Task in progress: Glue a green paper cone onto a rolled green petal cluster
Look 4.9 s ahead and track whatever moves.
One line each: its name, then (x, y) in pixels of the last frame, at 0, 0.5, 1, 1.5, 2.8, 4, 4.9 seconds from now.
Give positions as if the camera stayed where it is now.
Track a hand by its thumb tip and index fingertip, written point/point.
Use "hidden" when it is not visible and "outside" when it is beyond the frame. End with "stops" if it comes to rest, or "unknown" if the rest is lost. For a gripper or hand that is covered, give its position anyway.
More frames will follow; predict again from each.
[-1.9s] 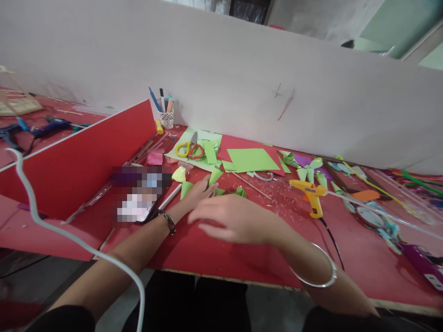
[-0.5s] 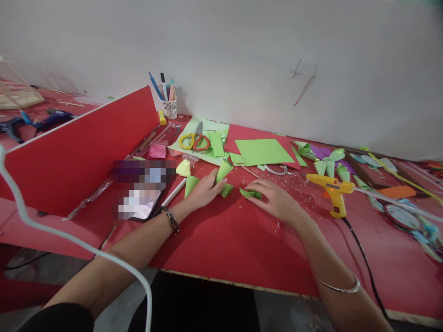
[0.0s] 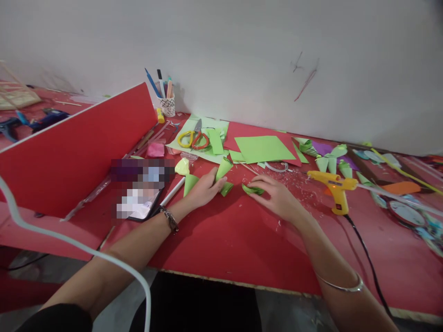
green paper cone: (224, 169) (223, 169) (224, 169) (224, 169) (236, 182) (236, 186) (231, 189)
rolled green petal cluster: (253, 190) (254, 188) (256, 186) (256, 185) (265, 176) (258, 183) (250, 189)
left hand: (227, 177)/(220, 183) (227, 177)/(221, 184) (228, 178)/(221, 185) (228, 178)/(221, 186) (237, 193)/(231, 193) (233, 195)/(226, 190) (235, 199)/(231, 192)
right hand: (252, 194)/(246, 187) (255, 192)/(248, 186) (258, 189)/(249, 179) (259, 188)/(251, 179) (270, 181)/(274, 165) (259, 188)/(256, 178) (251, 196)/(245, 192)

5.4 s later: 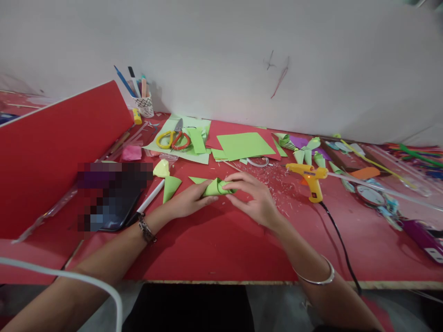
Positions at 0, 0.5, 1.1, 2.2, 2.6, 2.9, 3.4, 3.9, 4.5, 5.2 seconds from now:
green paper cone: (212, 189) (212, 189) (214, 186) (218, 185) (216, 183) (217, 183) (210, 191) (209, 194) (211, 198) (207, 201)
rolled green petal cluster: (225, 187) (227, 189) (226, 186) (231, 183) (230, 181) (230, 182) (223, 187) (221, 194) (224, 194) (220, 200)
left hand: (218, 197)/(222, 190) (214, 195)/(212, 192) (211, 192)/(209, 186) (213, 191)/(210, 185) (215, 190)/(209, 183) (216, 191)/(212, 183) (214, 196)/(215, 192) (218, 202)/(221, 197) (219, 206)/(223, 201) (216, 213)/(213, 214)
right hand: (230, 195)/(223, 190) (229, 196)/(222, 185) (233, 189)/(227, 187) (233, 187)/(233, 190) (237, 185)/(231, 178) (237, 183)/(232, 178) (230, 192)/(224, 192) (226, 201)/(218, 192) (224, 198)/(221, 192) (225, 207)/(217, 198)

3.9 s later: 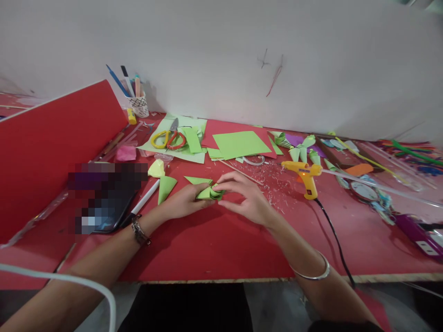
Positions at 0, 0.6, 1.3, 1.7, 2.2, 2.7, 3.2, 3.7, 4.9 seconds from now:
left hand: (214, 201)/(217, 196) (214, 205)/(219, 200) (211, 213)/(209, 214) (214, 210)/(215, 208) (214, 204)/(213, 204) (211, 203)/(214, 199) (210, 201)/(213, 199) (212, 200)/(214, 189) (208, 195)/(212, 186)
right hand: (221, 200)/(213, 192) (219, 197)/(215, 191) (219, 206)/(211, 197) (218, 201)/(214, 194) (216, 199)/(214, 196) (217, 195)/(216, 196) (217, 195)/(214, 195) (225, 192)/(220, 189) (216, 198)/(214, 196)

